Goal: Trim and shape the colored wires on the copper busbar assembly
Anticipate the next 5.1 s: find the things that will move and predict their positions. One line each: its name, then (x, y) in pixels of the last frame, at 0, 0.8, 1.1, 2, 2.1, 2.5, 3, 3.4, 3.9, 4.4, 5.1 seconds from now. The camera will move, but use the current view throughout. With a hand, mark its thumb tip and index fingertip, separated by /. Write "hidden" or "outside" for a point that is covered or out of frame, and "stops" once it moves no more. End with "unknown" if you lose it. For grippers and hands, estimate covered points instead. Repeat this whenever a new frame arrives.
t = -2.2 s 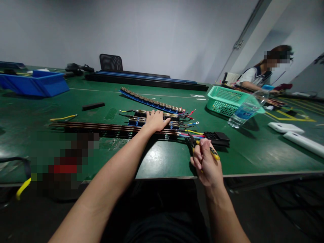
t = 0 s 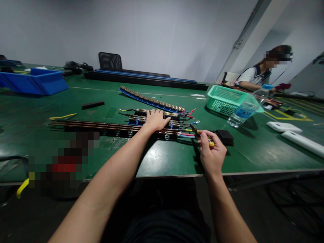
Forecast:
yellow and black pliers: (200, 136) (204, 122) (199, 122) (198, 108) (198, 110) (192, 113) (195, 127) (198, 142) (207, 151) (189, 148) (198, 148)
right hand: (201, 133)/(198, 133) (209, 109)/(204, 111) (200, 106)/(196, 112) (206, 91)/(198, 97) (205, 93)/(197, 99) (192, 103)/(188, 108) unknown

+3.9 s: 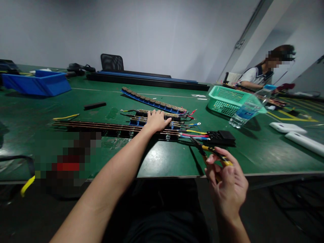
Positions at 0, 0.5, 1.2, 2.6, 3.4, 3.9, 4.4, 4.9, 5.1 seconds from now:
yellow and black pliers: (209, 152) (190, 149) (199, 149) (205, 136) (195, 135) (202, 143) (207, 142) stops
right hand: (224, 162)/(216, 150) (178, 166)/(177, 156) (197, 147)/(198, 155) (210, 134)/(203, 131) (187, 134)/(187, 133) (200, 143)/(198, 142) (213, 142)/(209, 142) (212, 142)/(208, 142) (210, 142)/(208, 143)

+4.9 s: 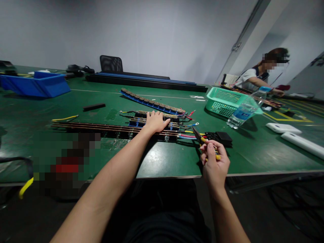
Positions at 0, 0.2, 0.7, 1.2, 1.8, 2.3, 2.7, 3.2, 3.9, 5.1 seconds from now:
yellow and black pliers: (204, 142) (204, 142) (204, 142) (203, 142) (209, 121) (194, 114) (190, 116) (199, 138) (206, 153) (200, 147)
right hand: (209, 142)/(206, 143) (208, 142)/(206, 143) (208, 142)/(205, 143) (204, 143)/(202, 143) (217, 114)/(212, 116) (193, 105)/(192, 111) (183, 113)/(186, 116) (199, 137)/(197, 134) (214, 161)/(209, 152) (211, 144)/(204, 143)

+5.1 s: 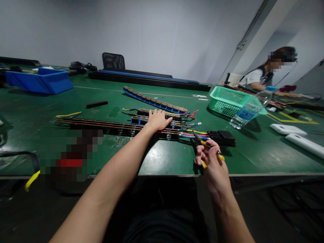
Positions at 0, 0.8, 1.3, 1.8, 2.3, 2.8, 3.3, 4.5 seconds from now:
yellow and black pliers: (202, 146) (199, 136) (199, 132) (188, 136) (194, 135) (185, 139) (191, 137) (200, 137)
right hand: (214, 144)/(206, 142) (204, 139)/(199, 132) (208, 124)/(201, 123) (182, 136)/(179, 131) (196, 134)/(192, 129) (179, 139)/(179, 132) (186, 136)/(185, 134) (211, 129)/(208, 134)

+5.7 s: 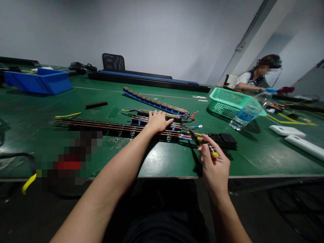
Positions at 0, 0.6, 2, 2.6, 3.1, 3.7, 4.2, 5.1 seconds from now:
yellow and black pliers: (201, 143) (202, 149) (199, 153) (199, 152) (205, 149) (207, 112) (198, 114) (210, 137)

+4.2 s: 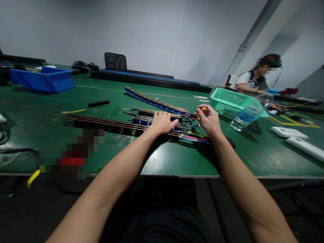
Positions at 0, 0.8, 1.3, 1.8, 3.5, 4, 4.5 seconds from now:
yellow and black pliers: (199, 113) (210, 137) (212, 151) (203, 148) (200, 148) (203, 152) (209, 135)
right hand: (195, 109)/(197, 109) (218, 141)/(222, 131) (220, 164)/(227, 151) (198, 158)/(202, 148) (211, 149)/(201, 146) (199, 158)/(196, 150) (219, 127)/(206, 125)

